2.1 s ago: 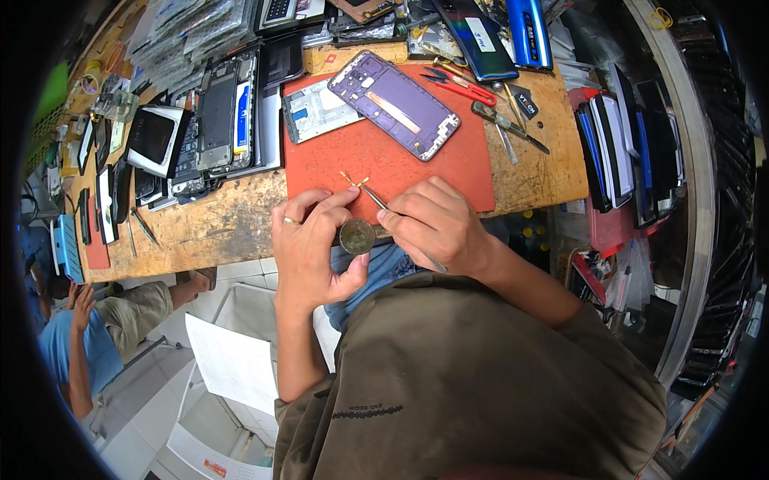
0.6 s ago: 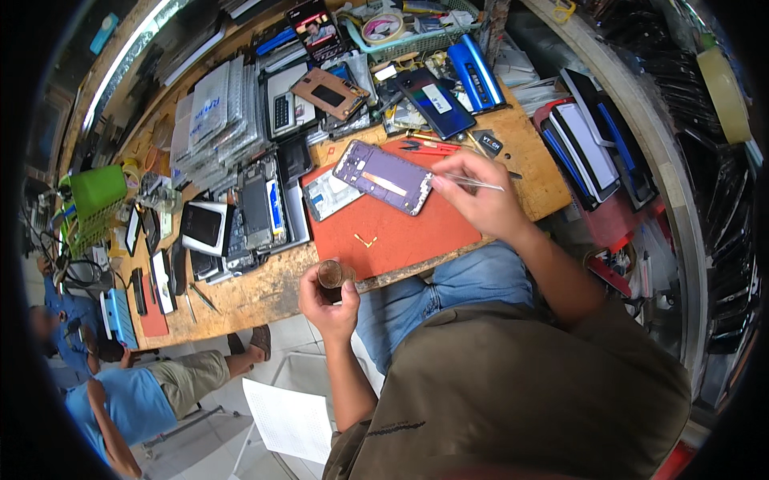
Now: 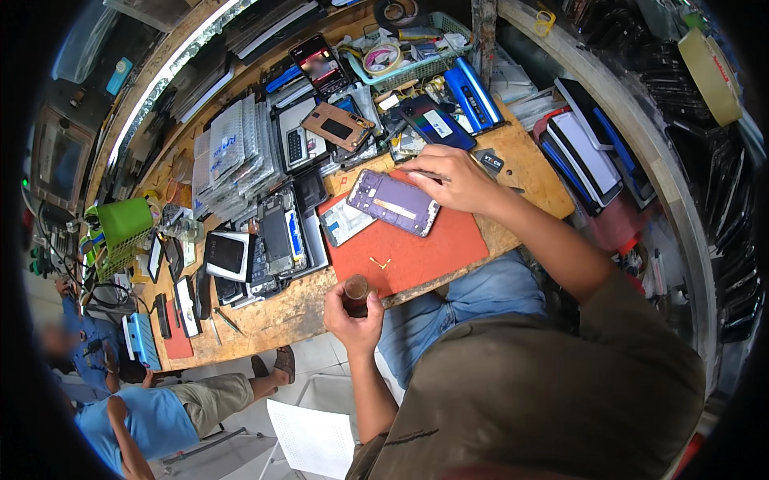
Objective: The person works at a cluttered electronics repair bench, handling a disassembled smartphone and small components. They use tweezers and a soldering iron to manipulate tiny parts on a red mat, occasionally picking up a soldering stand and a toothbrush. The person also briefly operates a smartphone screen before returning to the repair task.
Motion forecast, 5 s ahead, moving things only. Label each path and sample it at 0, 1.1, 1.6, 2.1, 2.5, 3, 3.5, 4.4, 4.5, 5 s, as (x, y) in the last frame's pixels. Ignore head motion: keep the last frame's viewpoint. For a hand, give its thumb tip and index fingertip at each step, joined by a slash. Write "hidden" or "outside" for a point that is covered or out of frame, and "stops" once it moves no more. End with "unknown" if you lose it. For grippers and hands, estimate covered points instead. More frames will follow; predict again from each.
left hand: (371, 292)/(352, 285) (168, 147)/(167, 160) (168, 130)/(162, 135) (50, 312)/(49, 298) (81, 205)/(83, 203) (90, 215)/(86, 203) (88, 216)/(86, 204) unknown
right hand: (414, 179)/(408, 173) (506, 229)/(504, 222) (505, 232)/(508, 220) (508, 218)/(509, 215) (511, 214)/(514, 212) (513, 215)/(516, 213) (510, 215)/(513, 214) (475, 181)/(471, 174) (413, 165)/(395, 160) (160, 307)/(98, 278)

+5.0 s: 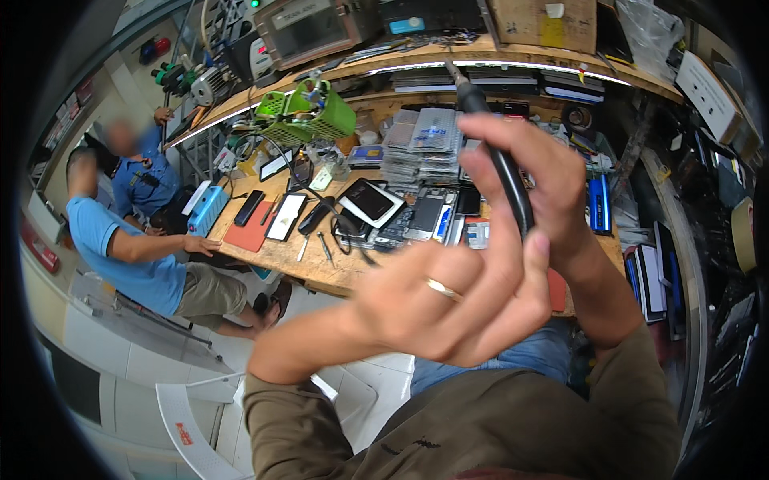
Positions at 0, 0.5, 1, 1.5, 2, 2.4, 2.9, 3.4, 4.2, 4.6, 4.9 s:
black corded soldering iron: (495, 150) (596, 248) (552, 273) (547, 258) (534, 257) (534, 264) (537, 271) (540, 269) (609, 252) stops
left hand: (511, 252)/(511, 226) (444, 334)/(435, 335) (482, 285)/(480, 282) (480, 294)/(483, 286) (483, 301)/(487, 287) (482, 299)/(486, 286) (481, 299)/(484, 286) (478, 298)/(482, 287) (484, 297)/(483, 282) (475, 298)/(478, 287) (474, 299)/(476, 290)
right hand: (465, 168)/(473, 123) (594, 289)/(605, 261) (526, 317)/(526, 295) (530, 312)/(530, 295) (530, 315)/(526, 301) (524, 319)/(522, 304) (520, 325)/(518, 307) (517, 316)/(516, 302) (600, 286)/(602, 268) (607, 288)/(606, 267) (609, 293)/(606, 267)

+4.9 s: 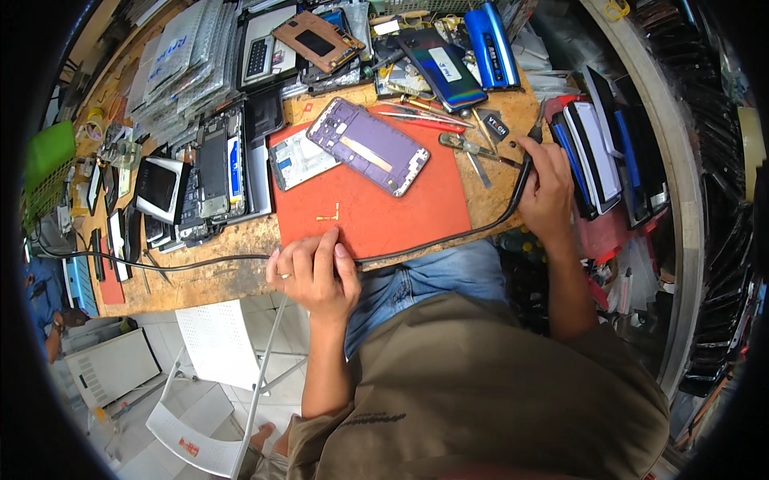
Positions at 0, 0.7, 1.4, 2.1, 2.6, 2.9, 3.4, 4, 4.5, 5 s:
dark blue smartphone with white label: (442, 68) (442, 68) (442, 68) (442, 68) (442, 68) (442, 68) (442, 68) (424, 53) (422, 216) (414, 232)
left hand: (335, 247)/(332, 232) (338, 252)/(332, 245) (181, 276)/(187, 270) (194, 276)/(194, 266) (200, 271)/(201, 264) (200, 271)/(199, 264) (199, 272)/(198, 265) (205, 269)/(203, 261) (316, 263)/(297, 237) (371, 247)/(362, 235)
right hand: (535, 173)/(523, 139) (535, 173)/(522, 139) (521, 177)/(513, 139) (506, 165)/(508, 148) (458, 147)/(459, 135) (478, 165)/(484, 159) (484, 173)/(493, 160) (416, 85)/(446, 60) (441, 244)/(427, 179) (468, 226)/(467, 212)

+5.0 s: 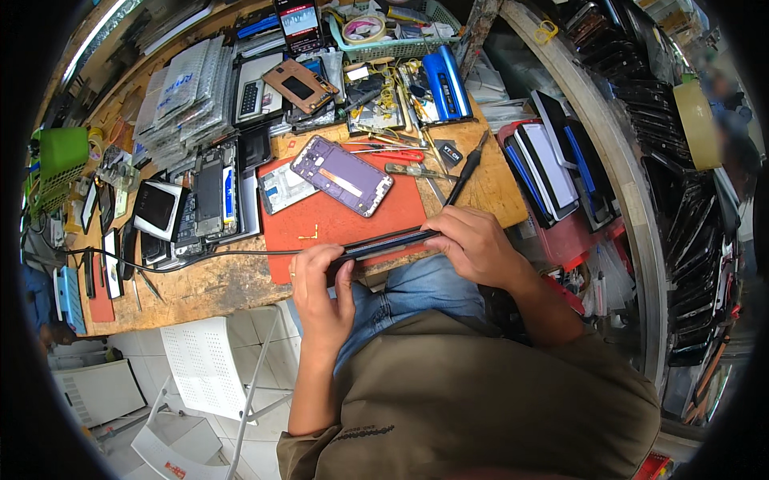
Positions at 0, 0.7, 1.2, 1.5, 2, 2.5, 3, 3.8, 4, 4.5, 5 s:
dark blue smartphone with white label: (382, 246) (388, 244) (388, 212) (391, 207) (380, 211) (382, 215) (385, 218) (385, 214) stops
thin metal pry blade with taped handle: hidden hidden hidden hidden hidden hidden hidden hidden hidden (472, 117) (508, 100)
left hand: (346, 263)/(338, 251) (362, 262)/(371, 250) (357, 227)/(367, 214) (362, 221)/(371, 208) (363, 226)/(373, 210) (364, 229)/(373, 215) (377, 230)/(384, 225) (386, 237)/(390, 221) (382, 233)/(389, 220) (381, 236)/(390, 218) (381, 227)/(387, 213)
right hand: (432, 241)/(429, 228) (426, 248)/(427, 233) (426, 221)/(428, 204) (425, 214)/(427, 196) (400, 229)/(397, 214) (400, 230)/(407, 223) (418, 153)/(421, 148) (419, 124)/(423, 125) (456, 141)/(459, 142) (469, 127)/(474, 125) (494, 156)/(493, 151)

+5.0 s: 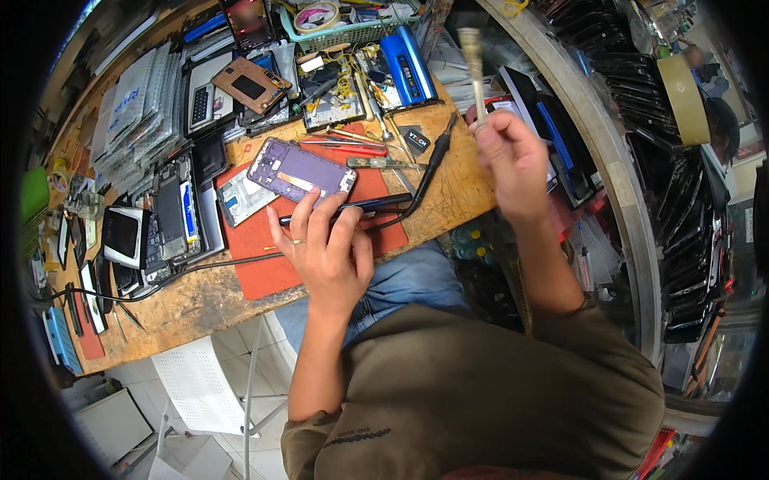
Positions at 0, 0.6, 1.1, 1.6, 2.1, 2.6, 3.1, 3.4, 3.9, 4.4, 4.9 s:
thin metal pry blade with taped handle: (476, 78) (416, 176) (412, 207) (394, 156) (363, 145) (408, 143) (456, 186) (456, 183) (454, 185) (460, 201) (444, 221)
left hand: (350, 227)/(354, 212) (359, 223)/(342, 200) (358, 222)/(344, 194) (351, 220)/(349, 195) (356, 218)/(354, 195) (357, 219)/(354, 197) (364, 231)/(385, 198) (363, 226)/(388, 201) (353, 218)/(370, 202) (351, 219)/(366, 215) (354, 214)/(366, 217)
right hand: (464, 140)/(462, 134) (379, 200)/(377, 189) (377, 209)/(381, 200) (367, 190)/(372, 180) (364, 188)/(362, 177) (398, 185)/(400, 173) (419, 201)/(426, 197) (420, 198)/(424, 198) (415, 200)/(421, 196) (416, 212)/(428, 206) (407, 223)/(417, 220)

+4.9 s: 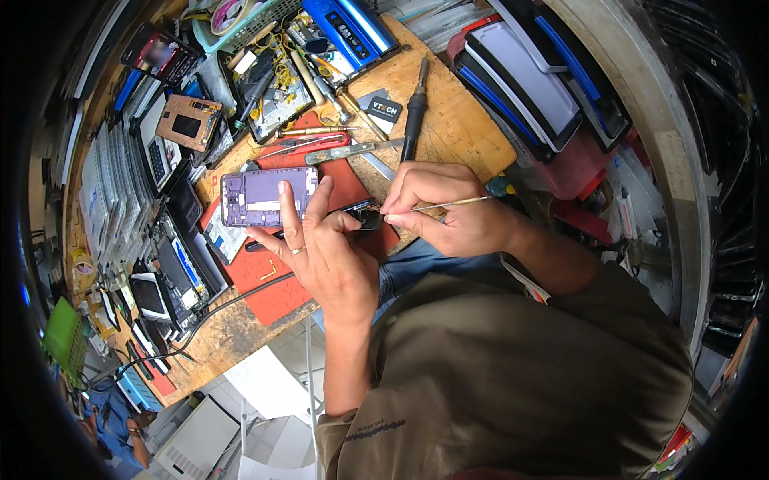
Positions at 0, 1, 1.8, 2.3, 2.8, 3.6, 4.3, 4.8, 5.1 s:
dark blue smartphone with white label: (324, 226) (320, 227) (319, 223) (318, 224) (322, 232) (328, 237) (326, 253) stops
thin metal pry blade with taped handle: (437, 205) (416, 211) (386, 182) (374, 164) (466, 139) (380, 231) (386, 254) stops
left hand: (335, 219)/(346, 224) (335, 238)/(328, 225) (346, 227)/(326, 218) (337, 219)/(319, 222) (336, 231)/(325, 236) (348, 240)/(254, 230) (311, 253)/(239, 249) (301, 252)/(239, 246) (292, 248)/(234, 240)
right hand: (394, 217)/(403, 213) (375, 226)/(385, 222) (348, 216)/(357, 213) (322, 203)/(337, 199) (408, 157)/(390, 152) (387, 235)/(371, 219) (392, 249)/(377, 234) (389, 247)/(373, 232) (387, 240)/(372, 226)

